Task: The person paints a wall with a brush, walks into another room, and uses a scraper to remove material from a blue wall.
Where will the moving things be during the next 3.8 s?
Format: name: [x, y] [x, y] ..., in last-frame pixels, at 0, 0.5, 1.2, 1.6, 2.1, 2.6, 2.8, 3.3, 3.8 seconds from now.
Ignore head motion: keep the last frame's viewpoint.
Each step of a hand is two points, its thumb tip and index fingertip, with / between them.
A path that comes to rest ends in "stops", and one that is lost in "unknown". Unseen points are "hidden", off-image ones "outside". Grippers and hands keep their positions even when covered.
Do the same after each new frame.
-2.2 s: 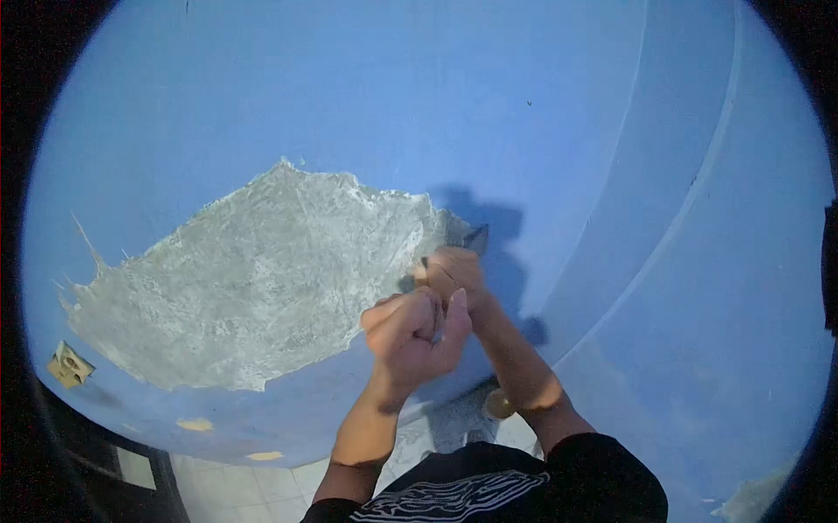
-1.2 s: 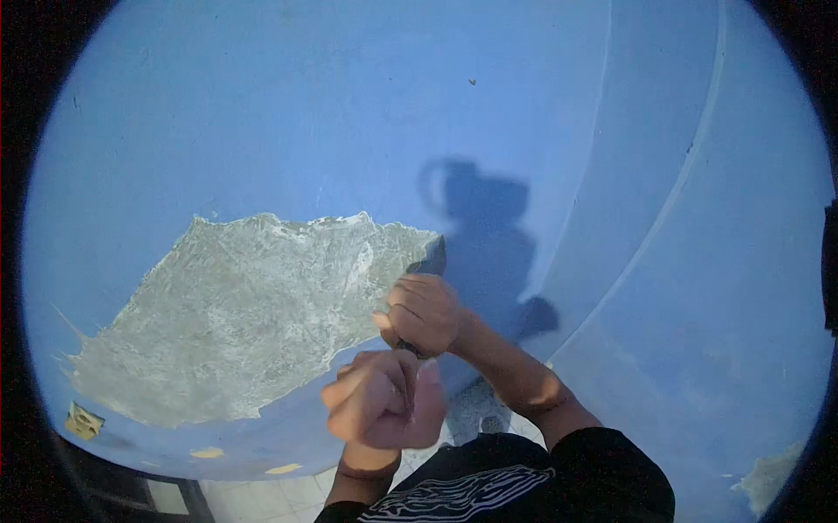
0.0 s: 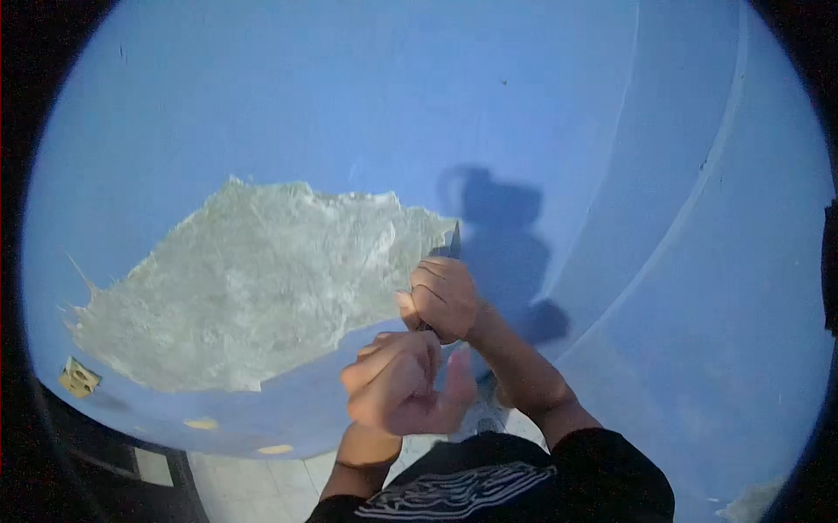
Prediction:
metal scraper with black handle: [446, 251] [423, 256] [392, 266] [397, 266] [437, 242] [411, 243] [402, 253] [440, 239] [419, 259]
left hand: [452, 361]/[412, 400] [419, 370]/[393, 409] [387, 380]/[353, 415] [416, 406]/[362, 428] [437, 355]/[411, 378] [428, 383]/[371, 406] [401, 390]/[356, 406] [432, 351]/[385, 383] [393, 378]/[373, 408]
right hand: [393, 323]/[408, 319] [375, 314]/[390, 316] [356, 319]/[363, 310] [368, 325]/[384, 314] [388, 290]/[409, 296] [372, 289]/[386, 295] [350, 304]/[374, 302] [377, 288]/[389, 280] [358, 301]/[379, 304]

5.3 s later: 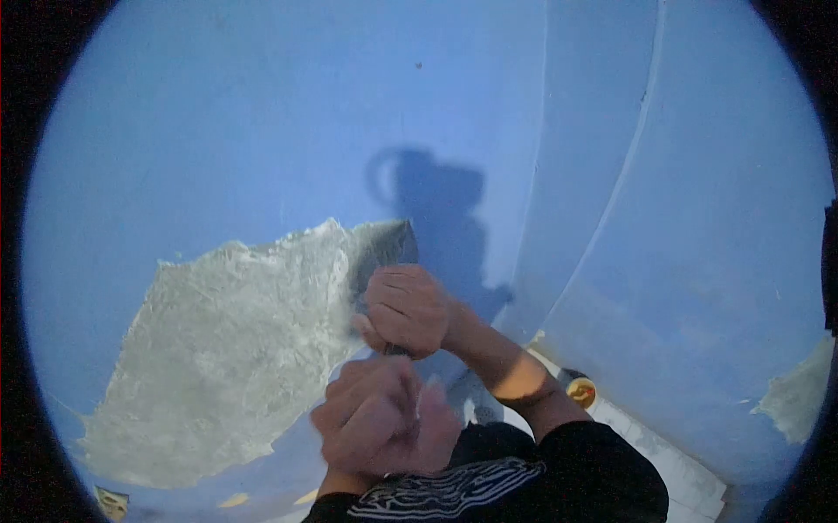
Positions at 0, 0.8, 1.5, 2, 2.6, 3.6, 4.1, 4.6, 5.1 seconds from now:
metal scraper with black handle: [399, 255] [413, 246] [411, 259] [409, 380] [413, 394] [450, 314] [447, 285] [429, 301] [444, 319]
left hand: [415, 390]/[407, 410] [427, 372]/[416, 400] [431, 358]/[419, 374] [418, 370]/[408, 373] [318, 398]/[368, 397] [388, 415]/[430, 375] [383, 353]/[421, 342] [358, 357]/[404, 363] [354, 387]/[415, 375]
right hand: [357, 318]/[392, 326] [362, 302]/[385, 309] [370, 330]/[380, 317] [420, 376]/[420, 365] [440, 387]/[441, 379] [626, 219]/[639, 199] [606, 169]/[633, 153] [603, 173]/[631, 156] [601, 175]/[629, 157]

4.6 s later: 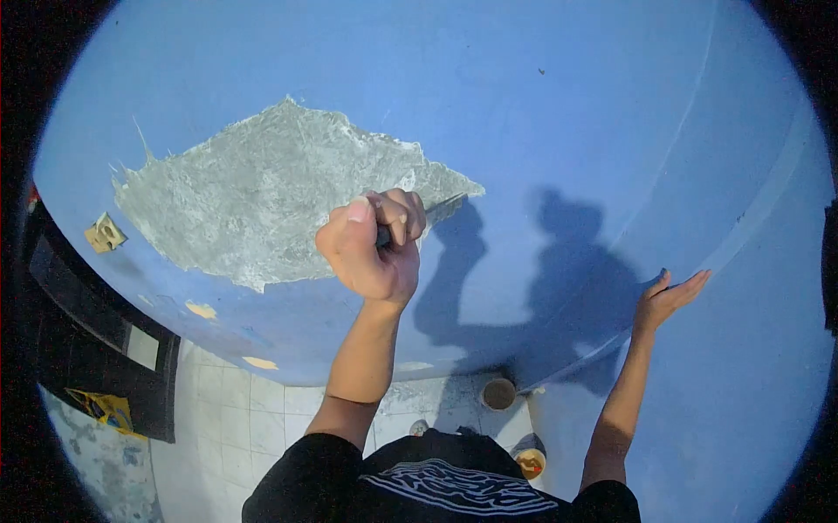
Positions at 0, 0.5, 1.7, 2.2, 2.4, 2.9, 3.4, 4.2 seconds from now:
metal scraper with black handle: [427, 212] [419, 216] [468, 210] [427, 212] [460, 214] [420, 210] [430, 203] [463, 196]
left hand: [356, 204]/[384, 243] [335, 202]/[379, 243] [406, 202]/[427, 239] [359, 218]/[396, 245] [396, 216]/[421, 257] [303, 215]/[359, 249] [340, 204]/[381, 247] [397, 194]/[407, 235]

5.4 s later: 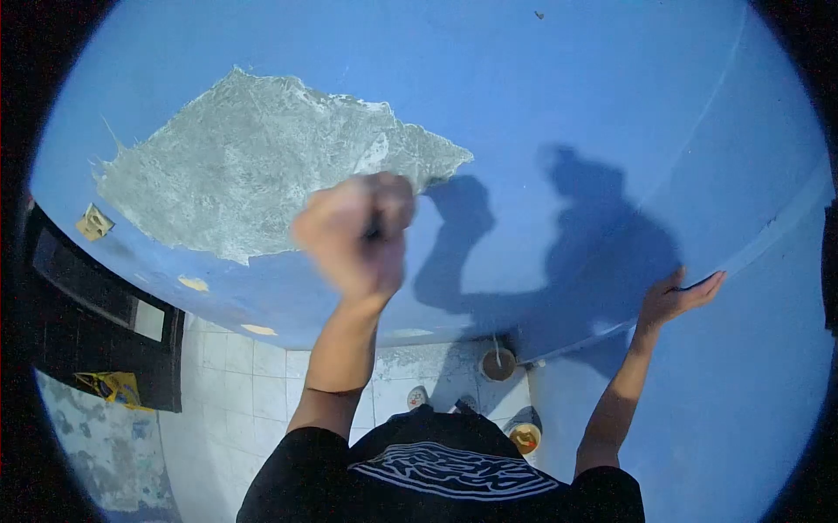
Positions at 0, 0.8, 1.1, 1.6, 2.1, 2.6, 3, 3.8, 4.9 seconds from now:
metal scraper with black handle: [414, 191] [419, 193] [435, 204] [410, 212] [421, 210] [410, 220] [354, 232] [364, 229] [403, 216]
left hand: [328, 194]/[354, 235] [391, 189]/[391, 227] [380, 225]/[393, 251] [322, 247]/[344, 277] [321, 255]/[361, 272] [304, 264]/[346, 272] [232, 323]/[282, 313] [257, 304]/[316, 299] [304, 265]/[348, 264]

